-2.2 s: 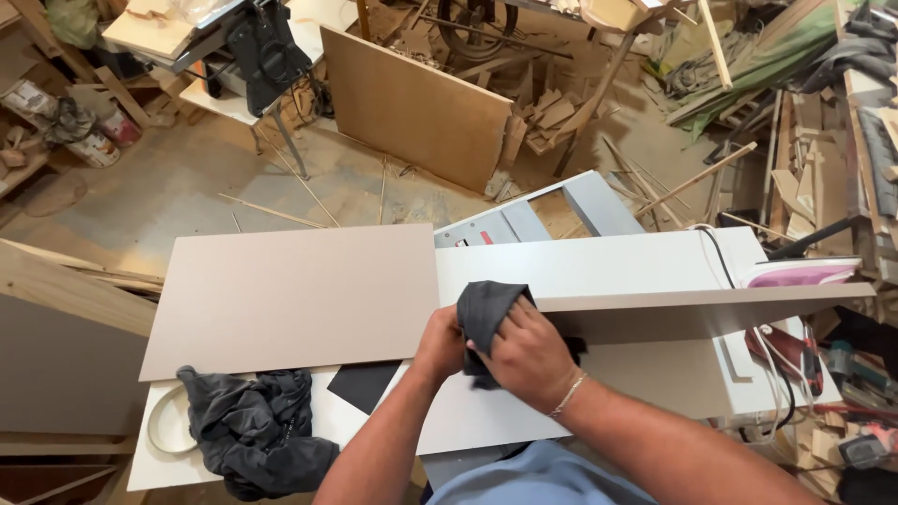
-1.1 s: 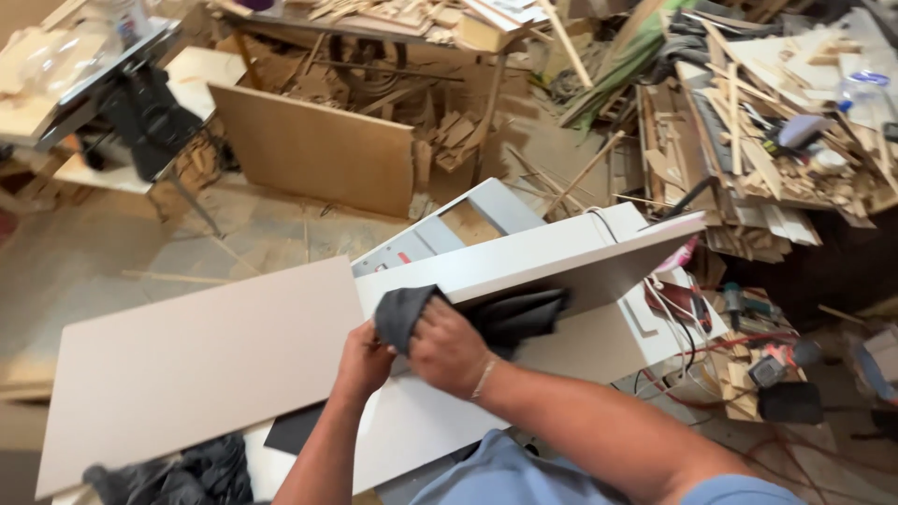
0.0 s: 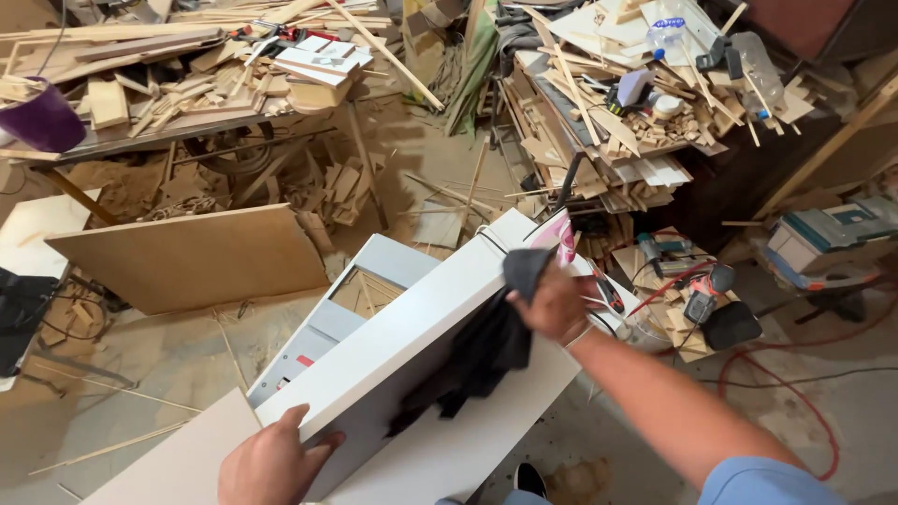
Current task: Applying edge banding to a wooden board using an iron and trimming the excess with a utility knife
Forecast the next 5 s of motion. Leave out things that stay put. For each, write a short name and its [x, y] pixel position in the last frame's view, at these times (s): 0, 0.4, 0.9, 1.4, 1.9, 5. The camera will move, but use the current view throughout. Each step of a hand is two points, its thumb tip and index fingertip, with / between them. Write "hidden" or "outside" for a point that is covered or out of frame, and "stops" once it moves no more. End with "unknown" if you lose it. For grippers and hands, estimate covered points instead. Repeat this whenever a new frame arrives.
beige laminated board: [421, 382] [420, 375] [440, 348] [421, 364] [420, 349] hidden
dark grey cloth: [494, 334] [535, 289] [565, 353] [453, 456] [528, 379] outside
right hand: [508, 294]/[521, 278] [522, 278]/[533, 262] [533, 335]/[560, 354] [426, 495]/[454, 483] [515, 393]/[529, 390] [584, 382]/[592, 389]

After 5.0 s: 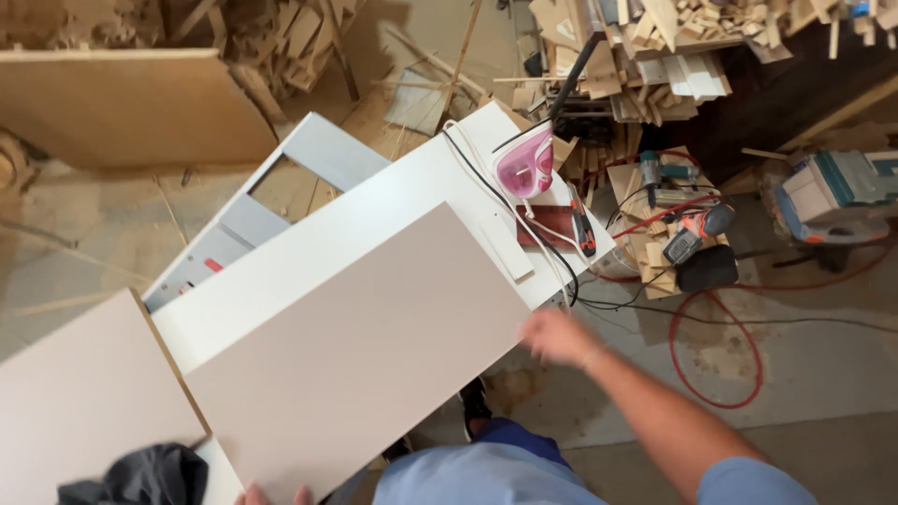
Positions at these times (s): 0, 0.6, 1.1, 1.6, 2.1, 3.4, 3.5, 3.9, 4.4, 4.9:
black and orange utility knife: [582, 227] [596, 204] [567, 327] [565, 379] [586, 354] [551, 371] stops
right hand: [519, 336]/[528, 342] [594, 223]/[601, 214] [570, 318]/[563, 315] [569, 388]/[559, 361] [599, 361]/[593, 359] [551, 354]/[540, 353] stops

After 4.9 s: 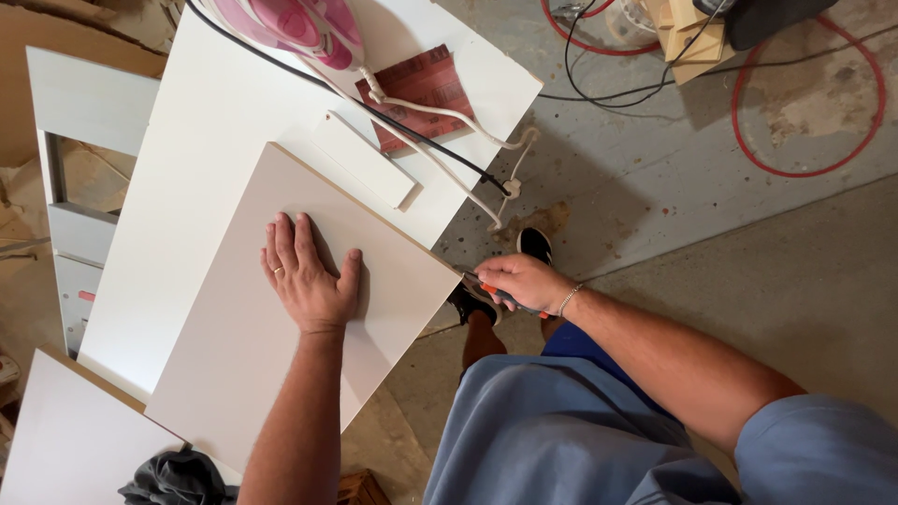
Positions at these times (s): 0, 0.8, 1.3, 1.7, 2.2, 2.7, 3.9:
black and orange utility knife: [501, 293] [502, 295] [504, 298] [502, 297] [507, 302] [504, 299] [475, 281]
right hand: [485, 273]/[475, 279] [485, 275]/[476, 276] [487, 277]/[478, 277] [485, 276]/[475, 278] [489, 281]/[481, 281] [486, 266]/[474, 275] [452, 287]/[453, 262]

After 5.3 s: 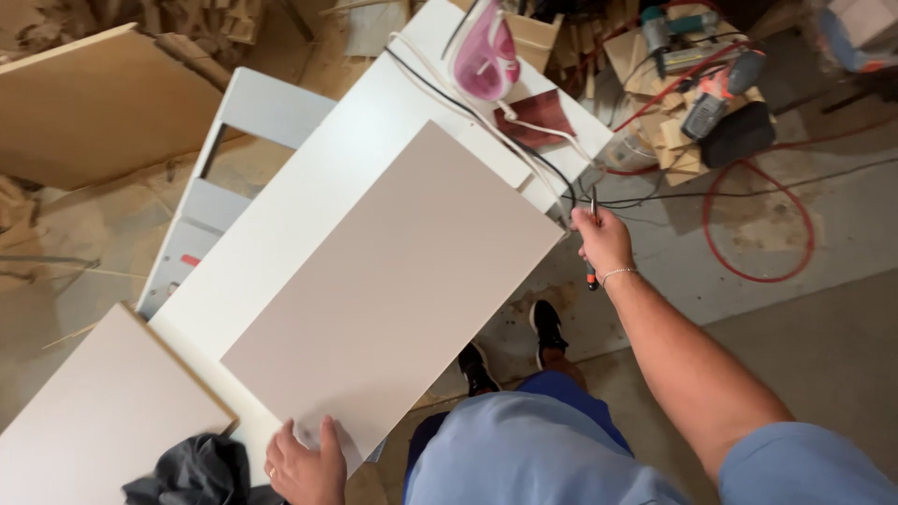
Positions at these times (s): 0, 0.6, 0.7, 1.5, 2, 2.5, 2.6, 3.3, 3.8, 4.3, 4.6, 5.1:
black and orange utility knife: [592, 245] [597, 251] [598, 245] [599, 265] [591, 274] [596, 272] [597, 275] [581, 287] [551, 321] [525, 354] [507, 373] [503, 380]
long thin edge banding offcut: hidden hidden hidden hidden hidden hidden hidden [563, 239] [543, 252] [486, 284] [462, 306] [471, 336]
left hand: [329, 419]/[292, 420] [417, 293]/[377, 259] [416, 294]/[377, 258] [417, 293]/[379, 258] [416, 293]/[378, 259] [398, 320]/[364, 276] [398, 320]/[365, 276] [400, 319]/[366, 275] [400, 323]/[367, 280] [397, 327]/[365, 283] [396, 329]/[364, 285] [354, 370]/[331, 322]
right hand: [578, 214]/[576, 225] [582, 233]/[576, 241] [583, 231]/[577, 238] [578, 235]/[573, 244] [576, 238]/[574, 237] [574, 235]/[572, 236] [574, 236]/[571, 239] [563, 248]/[557, 254] [534, 282]/[529, 287] [508, 312]/[505, 317] [491, 333]/[488, 338] [489, 337]/[485, 341]

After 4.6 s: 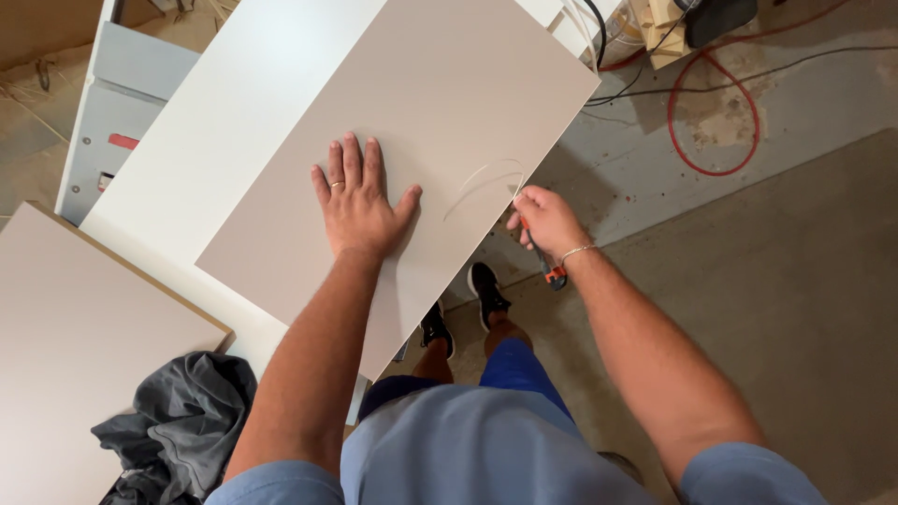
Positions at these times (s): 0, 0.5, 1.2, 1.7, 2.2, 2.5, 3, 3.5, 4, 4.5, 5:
black and orange utility knife: [537, 241] [533, 250] [508, 280] [475, 322] [440, 366] [422, 388] [403, 419] [440, 409] [491, 411] [522, 377] [576, 294]
long thin edge banding offcut: [484, 171] [496, 205] [515, 213] [457, 240] [386, 300] [376, 304] [381, 301] [383, 308] [399, 317] [416, 419] hidden
left hand: [420, 193]/[373, 145] [371, 249]/[334, 195] [355, 259]/[314, 205] [353, 261]/[312, 208] [348, 259]/[310, 207] [347, 260]/[309, 209] [348, 260]/[310, 209] [352, 264]/[313, 210] [362, 319]/[354, 328] [381, 443]/[403, 432] [373, 292]/[343, 268]
right hand: [518, 200]/[512, 208] [516, 205]/[509, 212] [488, 235]/[484, 246] [456, 278]/[452, 285] [421, 325]/[421, 341] [404, 349]/[403, 370] [372, 394]/[371, 409] [423, 387]/[413, 391] [480, 370]/[471, 370] [514, 340]/[501, 343] [569, 257]/[559, 262]

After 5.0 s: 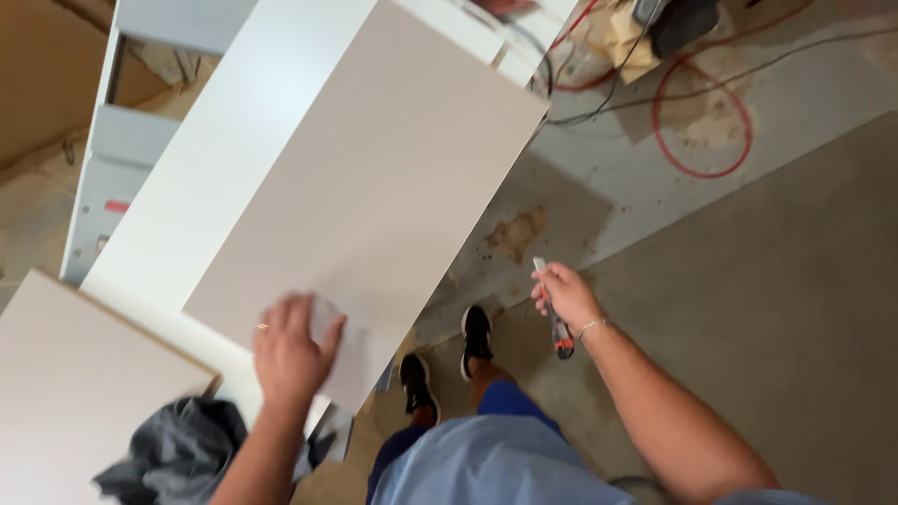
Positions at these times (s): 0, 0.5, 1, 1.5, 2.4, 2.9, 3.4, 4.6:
black and orange utility knife: [553, 309] [592, 134] [584, 110] [586, 116] [580, 158] [578, 163] [562, 178] [516, 247]
small curly edge banding shaving: hidden hidden hidden hidden hidden [539, 117] [519, 134] [471, 172]
left hand: [342, 323]/[313, 302] [330, 272]/[287, 239] stops
right hand: [542, 273]/[533, 278] [567, 104]/[563, 117] [562, 102]/[570, 118] [561, 105]/[573, 118] [558, 114]/[552, 124] [552, 119]/[548, 128] [540, 136]/[535, 148] [497, 204]/[491, 212]

